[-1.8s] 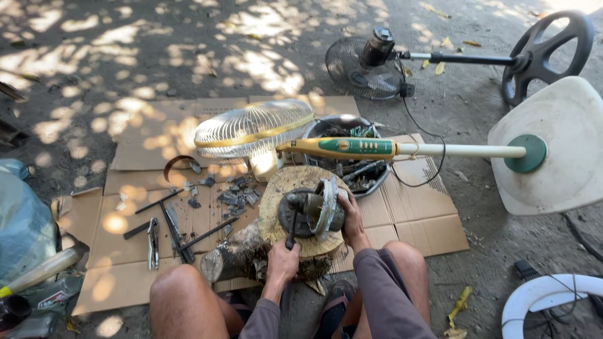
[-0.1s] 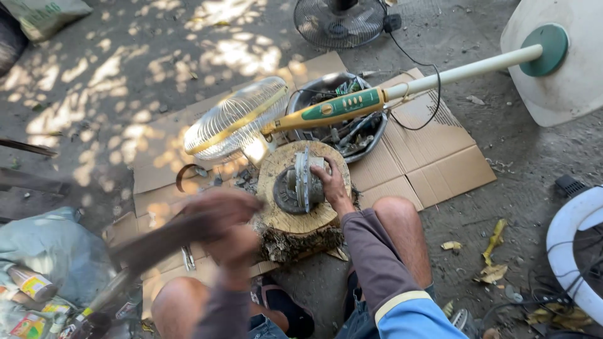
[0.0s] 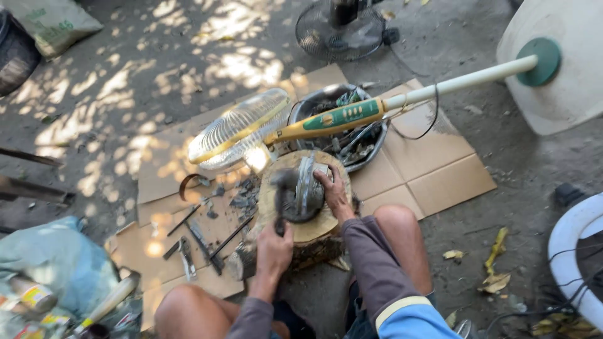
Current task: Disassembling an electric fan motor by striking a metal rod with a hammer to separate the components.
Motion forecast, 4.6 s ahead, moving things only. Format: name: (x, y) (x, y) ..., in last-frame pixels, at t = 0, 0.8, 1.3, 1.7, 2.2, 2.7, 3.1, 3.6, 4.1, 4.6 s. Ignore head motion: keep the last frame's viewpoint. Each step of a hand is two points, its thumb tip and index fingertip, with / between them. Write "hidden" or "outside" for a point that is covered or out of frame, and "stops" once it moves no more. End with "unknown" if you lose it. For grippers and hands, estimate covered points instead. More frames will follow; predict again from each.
ball-peen hammer with dark handle: (280, 215) (204, 219) (284, 215) (288, 213) (118, 217) (281, 201) (286, 222) (283, 216) (279, 210) (141, 243)
left hand: (287, 222)/(286, 219) (254, 236)/(258, 232) (295, 225)/(288, 218) (294, 219)/(298, 224) (160, 292)/(99, 258) (293, 221)/(290, 222) (297, 230)/(300, 228) unknown

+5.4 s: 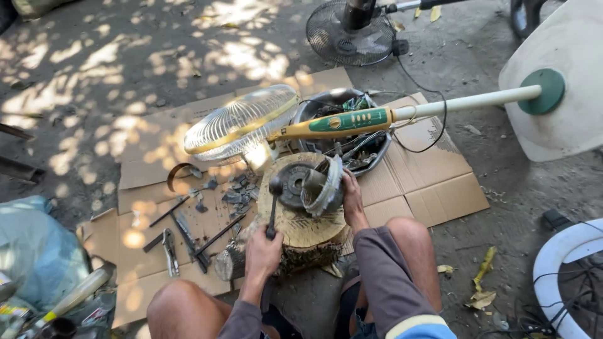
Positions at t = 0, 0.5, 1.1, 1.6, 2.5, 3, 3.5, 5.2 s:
ball-peen hammer with dark handle: (271, 224) (280, 221) (295, 217) (291, 229) (290, 229) (295, 225) (295, 230) (289, 223)
round cast-metal motor housing: (323, 186) (326, 186) (327, 188) (319, 194) (325, 202) (323, 199) (323, 201) (315, 195)
left hand: (281, 234)/(277, 238) (288, 230)/(289, 233) (302, 224)/(303, 228) (300, 240)/(302, 246) (299, 238)/(301, 246) (304, 237)/(306, 245) (303, 239)/(304, 248) (295, 231)/(297, 227)
right hand: (344, 174)/(339, 167) (328, 177)/(341, 171) (330, 180)/(345, 170) (313, 192)/(332, 174) (322, 184)/(341, 172) stops

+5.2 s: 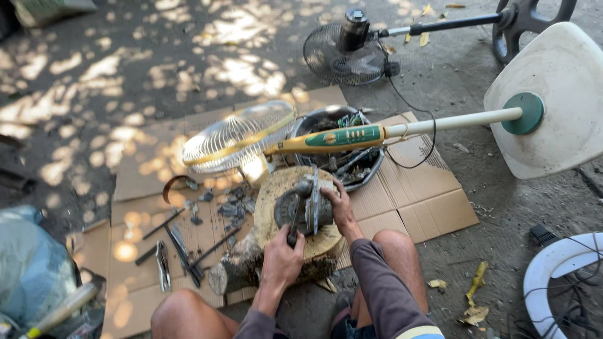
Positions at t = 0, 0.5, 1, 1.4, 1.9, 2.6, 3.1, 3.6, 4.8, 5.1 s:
ball-peen hammer with dark handle: (294, 226) (287, 220) (279, 214) (284, 224) (122, 257) (281, 227) (81, 200) (270, 222) (282, 221) (279, 209)
round cast-metal motor housing: (318, 201) (314, 203) (316, 207) (311, 199) (314, 188) (308, 202) (303, 202) (309, 207) (309, 198) (313, 195)
right hand: (324, 188)/(329, 176) (322, 189)/(326, 178) (320, 186)/(326, 177) (317, 191)/(322, 178) (315, 178)/(325, 168) (316, 190)/(320, 180) (313, 191)/(318, 178) (321, 190)/(324, 181) (314, 182)/(319, 170) (316, 182)/(324, 171)

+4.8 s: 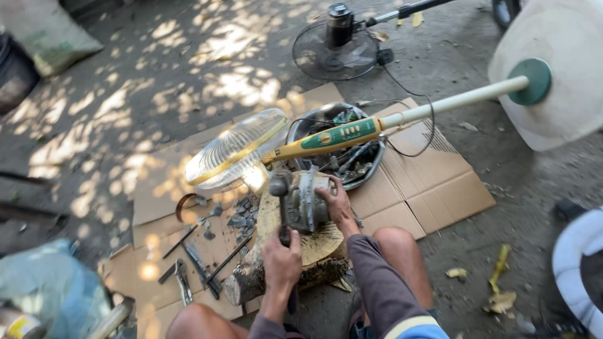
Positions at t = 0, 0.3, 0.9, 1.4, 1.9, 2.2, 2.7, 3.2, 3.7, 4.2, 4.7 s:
ball-peen hammer with dark handle: (284, 226) (279, 214) (125, 272) (283, 249) (293, 268) (300, 263) (305, 259) (303, 263) (299, 266) (297, 269) (280, 245)
round cast-metal motor housing: (312, 200) (315, 196) (315, 197) (330, 192) (327, 191) (326, 190) (333, 199) (322, 205) (323, 197) stops
left hand: (288, 225)/(287, 228) (289, 216)/(293, 223) (217, 237)/(199, 229) (288, 253)/(289, 259) (300, 277)/(302, 282) (306, 274)/(306, 271) (311, 270)/(314, 274) (309, 273)/(312, 274) (306, 274)/(306, 273) (305, 274)/(304, 275) (293, 240)/(294, 246)
right hand: (314, 183)/(320, 170) (316, 183)/(324, 171) (325, 185)/(328, 173) (342, 178)/(334, 173) (340, 182)/(338, 177) (345, 181)/(337, 176) (350, 174)/(337, 182) (331, 188)/(337, 173) (337, 183)/(332, 177) (326, 186)/(333, 171) (323, 187)/(333, 168)

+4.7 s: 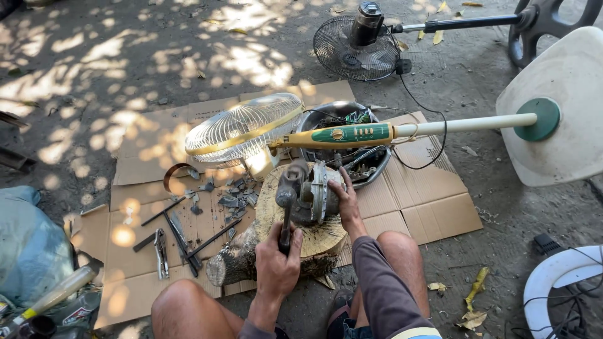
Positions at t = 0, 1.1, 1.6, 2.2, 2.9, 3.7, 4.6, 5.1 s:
ball-peen hammer with dark handle: (285, 235) (197, 264) (275, 254) (280, 255) (284, 258) (309, 219) (306, 231) (305, 229)
round cast-metal motor housing: (322, 192) (322, 193) (329, 192) (344, 197) (345, 185) (346, 187) (343, 199) (334, 197)
left hand: (300, 233)/(299, 239) (266, 270)/(268, 305) (284, 261)/(283, 272) (287, 261)/(286, 266) (289, 265)/(292, 268) (311, 228)/(314, 232) (311, 240)/(309, 236) (311, 239)/(311, 243)
right hand: (331, 184)/(341, 167) (330, 183)/(335, 167) (341, 183)/(342, 173) (352, 191)/(357, 184) (338, 203)/(354, 171) (330, 208)/(351, 177) (351, 181)/(355, 177) (322, 203)/(354, 177)

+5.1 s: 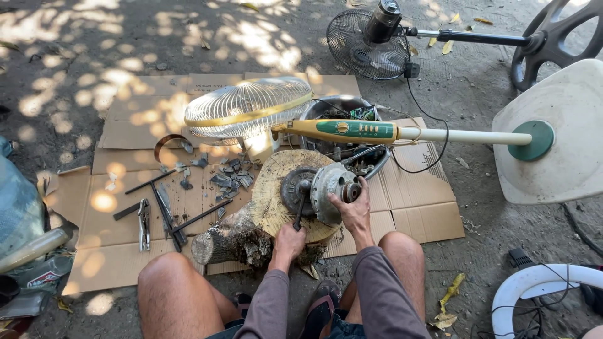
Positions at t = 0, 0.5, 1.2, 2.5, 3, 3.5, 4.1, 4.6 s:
ball-peen hammer with dark handle: (298, 220) (292, 222) (288, 222) (291, 220) (282, 215) (288, 225) (306, 232) (320, 218)
round cast-metal motor housing: (335, 193) (328, 196) (340, 197) (350, 194) (375, 198) (363, 203) stops
left hand: (302, 230)/(302, 235) (298, 230)/(301, 237) (296, 231)/(298, 235) (300, 232)/(301, 236) (290, 217)/(292, 222) (296, 229)/(296, 232) (310, 239)/(305, 247) (325, 228)/(322, 230)
right hand: (324, 198)/(358, 176) (323, 205)/(350, 170) (362, 185)/(356, 185) (367, 184)/(377, 183) (397, 189)/(402, 194) (383, 190)/(390, 196) (384, 184)/(384, 200) (388, 184)/(385, 202)

